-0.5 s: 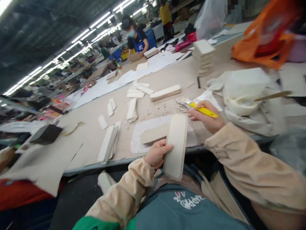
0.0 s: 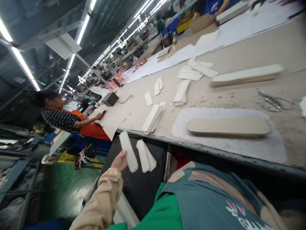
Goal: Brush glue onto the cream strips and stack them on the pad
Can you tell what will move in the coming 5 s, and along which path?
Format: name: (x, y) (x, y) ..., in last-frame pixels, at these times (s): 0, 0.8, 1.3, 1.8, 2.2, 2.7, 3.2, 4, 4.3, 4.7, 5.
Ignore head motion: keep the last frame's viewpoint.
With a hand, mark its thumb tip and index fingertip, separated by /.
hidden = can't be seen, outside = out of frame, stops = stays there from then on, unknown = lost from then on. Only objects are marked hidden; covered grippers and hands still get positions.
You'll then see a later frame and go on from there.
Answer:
yellow-handled glue brush: outside outside (227, 119) (209, 118) (223, 118) (293, 124) (253, 123) (209, 121) (227, 118) (290, 117) (242, 119)
cream strip with beige border: (128, 151) (142, 146) stops
left hand: (130, 151)/(130, 147) (164, 144)/(163, 137) (195, 130)/(192, 114) (196, 131)/(194, 117) (195, 131)/(192, 115) (196, 132)/(193, 114) (196, 133)/(192, 113) stops

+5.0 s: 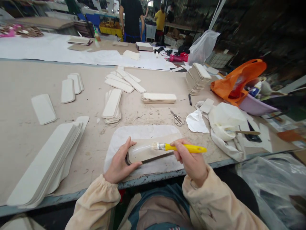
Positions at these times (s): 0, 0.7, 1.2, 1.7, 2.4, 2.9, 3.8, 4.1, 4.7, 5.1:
yellow-handled glue brush: (179, 148) (197, 144) (156, 171) (167, 153) (153, 151) (180, 147) (188, 160) (175, 171) (158, 181) (188, 158)
right hand: (177, 142)/(171, 147) (189, 141)/(189, 145) (151, 167)/(149, 171) (160, 148)/(159, 154) (152, 147)/(150, 154) (177, 144)/(174, 148) (182, 159)/(178, 155) (172, 168)/(169, 168) (157, 178)/(153, 177) (183, 156)/(179, 152)

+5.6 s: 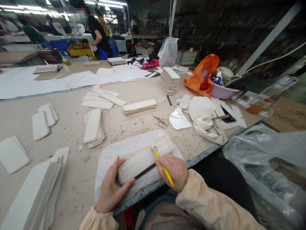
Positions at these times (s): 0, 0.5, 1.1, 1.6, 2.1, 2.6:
yellow-handled glue brush: (163, 165) (154, 174) (144, 175) (161, 167) (172, 170) (160, 186)
right hand: (158, 164)/(155, 163) (149, 176)/(145, 173) (140, 177)/(136, 177) (152, 170)/(148, 169) (169, 167)/(165, 166) (156, 186)/(153, 185)

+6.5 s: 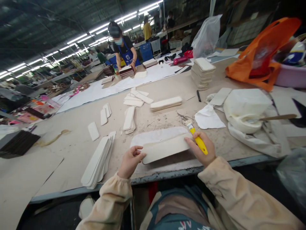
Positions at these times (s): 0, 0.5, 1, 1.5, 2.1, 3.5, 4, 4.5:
yellow-handled glue brush: (197, 138) (189, 138) (189, 138) (165, 155) (194, 139) (256, 130) (252, 131) (242, 133)
beige backing strip: (166, 155) (166, 155) (166, 155) (166, 155) (165, 149) (254, 175) (228, 171) (222, 169)
cream strip: (165, 148) (163, 149) (164, 150) (164, 149) (163, 149) (228, 169) (213, 167) (209, 166)
right hand: (187, 140)/(194, 139) (181, 139)/(186, 139) (182, 139)/(185, 138) (161, 165)/(162, 157) (187, 142)/(190, 140) (242, 130)/(249, 130) (237, 131)/(245, 131) (226, 135)/(236, 133)

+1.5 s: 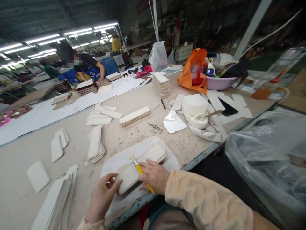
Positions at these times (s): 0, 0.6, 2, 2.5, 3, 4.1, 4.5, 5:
yellow-handled glue brush: (142, 175) (166, 148) (204, 129) (202, 131) (197, 134) (200, 132) (199, 135) (196, 135)
beige backing strip: (142, 169) (140, 169) (208, 172) (195, 174) (191, 174) (200, 175) (200, 171) (197, 172)
cream strip: (142, 167) (140, 168) (195, 171) (187, 173) (183, 173) (191, 173) (192, 169) (190, 171)
right hand: (139, 189)/(140, 178) (161, 153)/(163, 149) (195, 132)/(200, 130) (193, 133)/(198, 131) (187, 140)/(193, 134) (192, 137)/(197, 133) (190, 137)/(194, 134) (188, 137)/(193, 134)

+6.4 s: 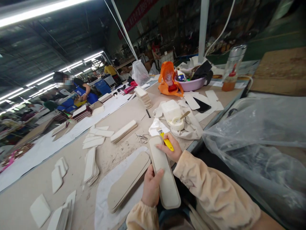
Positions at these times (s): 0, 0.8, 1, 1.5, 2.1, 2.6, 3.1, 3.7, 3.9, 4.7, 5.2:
yellow-handled glue brush: (166, 141) (171, 138) (171, 136) (171, 137) (166, 139) (167, 140) (169, 140) (166, 142) stops
beige backing strip: (164, 172) (166, 167) (166, 165) (166, 166) (163, 167) (163, 168) (163, 165) (163, 167) (165, 172) (165, 178) (163, 178)
cream strip: (164, 172) (166, 167) (166, 165) (166, 166) (163, 167) (163, 168) (163, 165) (163, 167) (165, 172) (165, 178) (163, 178)
left hand: (163, 168)/(161, 162) (170, 186)/(173, 179) (172, 190)/(173, 184) (170, 190)/(173, 187) (165, 187)/(169, 182) (165, 188)/(166, 182) (161, 181)/(163, 177) (160, 165)/(159, 168) (160, 168)/(159, 172) (161, 171)/(159, 175) (160, 175)/(160, 176)
right hand: (158, 146)/(165, 141) (162, 139)/(170, 136) (163, 139)/(170, 135) (162, 139)/(169, 136) (156, 149)/(164, 139) (158, 146)/(166, 140) (160, 143)/(168, 139) (158, 146)/(165, 142) stops

